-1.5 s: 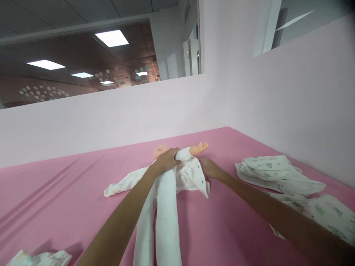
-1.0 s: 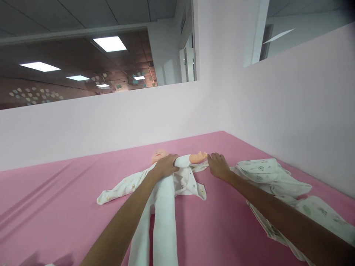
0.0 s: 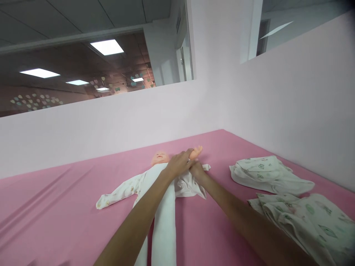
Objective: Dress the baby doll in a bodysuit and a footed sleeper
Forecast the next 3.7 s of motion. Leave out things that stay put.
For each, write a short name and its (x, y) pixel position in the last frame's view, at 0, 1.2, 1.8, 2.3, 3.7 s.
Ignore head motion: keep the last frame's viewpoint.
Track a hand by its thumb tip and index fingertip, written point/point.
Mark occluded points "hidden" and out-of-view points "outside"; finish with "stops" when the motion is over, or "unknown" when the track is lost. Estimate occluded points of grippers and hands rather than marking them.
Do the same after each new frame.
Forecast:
baby doll with white cloth body: (162, 194) (160, 186) (154, 189) (150, 189) (142, 215)
white printed long-sleeved baby top: (186, 183) (188, 181) (188, 180) (186, 181) (172, 179)
left hand: (195, 160)/(194, 153) (196, 159)/(189, 166) (193, 165)/(189, 169) (185, 170)/(185, 168) (140, 184)/(141, 184)
right hand: (183, 163)/(184, 166) (194, 159)/(196, 161) (195, 158)/(195, 158) (188, 160)/(187, 161) (177, 198)/(181, 200)

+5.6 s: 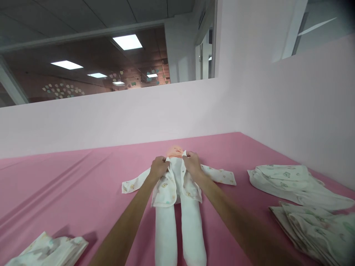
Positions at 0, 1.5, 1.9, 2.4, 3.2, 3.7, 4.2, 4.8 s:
white printed long-sleeved baby top: (175, 179) (177, 183) (177, 186) (174, 186) (175, 184) (175, 177) stops
left hand: (169, 165)/(166, 169) (170, 164)/(172, 166) (171, 165)/(173, 167) (172, 163)/(172, 169) (174, 172)/(170, 175) (164, 176)/(167, 176) (164, 178)/(167, 180) (168, 182)/(171, 181)

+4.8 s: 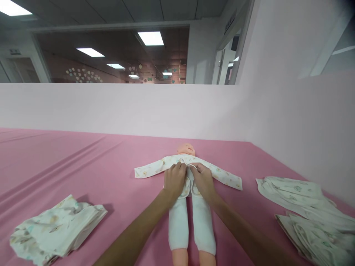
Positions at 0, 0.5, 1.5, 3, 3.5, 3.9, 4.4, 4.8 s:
left hand: (181, 171)/(184, 171) (183, 170)/(184, 175) (186, 165)/(185, 173) (179, 178)/(182, 181) (173, 183)/(183, 171) (177, 181)/(186, 170) stops
right hand: (192, 166)/(188, 167) (192, 174)/(183, 173) (192, 175)/(186, 165) (202, 177)/(196, 181) (202, 179)/(195, 178) stops

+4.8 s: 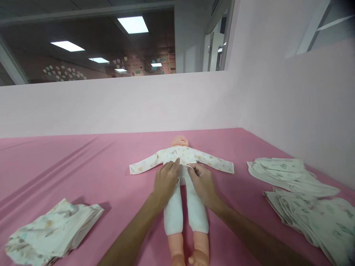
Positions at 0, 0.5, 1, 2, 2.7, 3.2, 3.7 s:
left hand: (171, 175)/(180, 161) (176, 171)/(181, 169) (177, 171)/(181, 172) (178, 164)/(177, 171) (178, 167)/(180, 168) (165, 192)/(167, 178) (164, 184)/(166, 181)
right hand: (191, 168)/(185, 169) (189, 166)/(183, 166) (186, 173)/(180, 172) (185, 176)/(180, 167) (186, 177)/(179, 167) (194, 183)/(190, 172) (198, 174)/(197, 170)

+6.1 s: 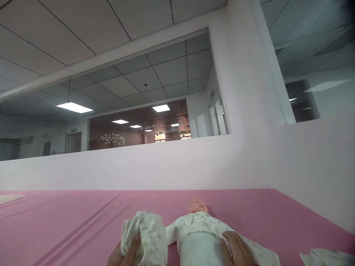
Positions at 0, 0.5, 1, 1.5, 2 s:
white printed baby pants: hidden (198, 205) (206, 214) (194, 214) (168, 224)
right hand: (222, 242)/(222, 238) (197, 205)/(193, 193) (214, 190)/(214, 184) (206, 197)/(208, 190) (208, 199)/(204, 195)

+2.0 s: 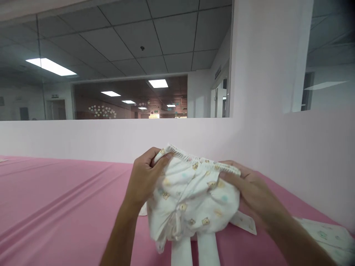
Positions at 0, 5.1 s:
white printed baby pants: (191, 196) (256, 252)
left hand: (170, 155)/(160, 167) (227, 186)/(233, 210)

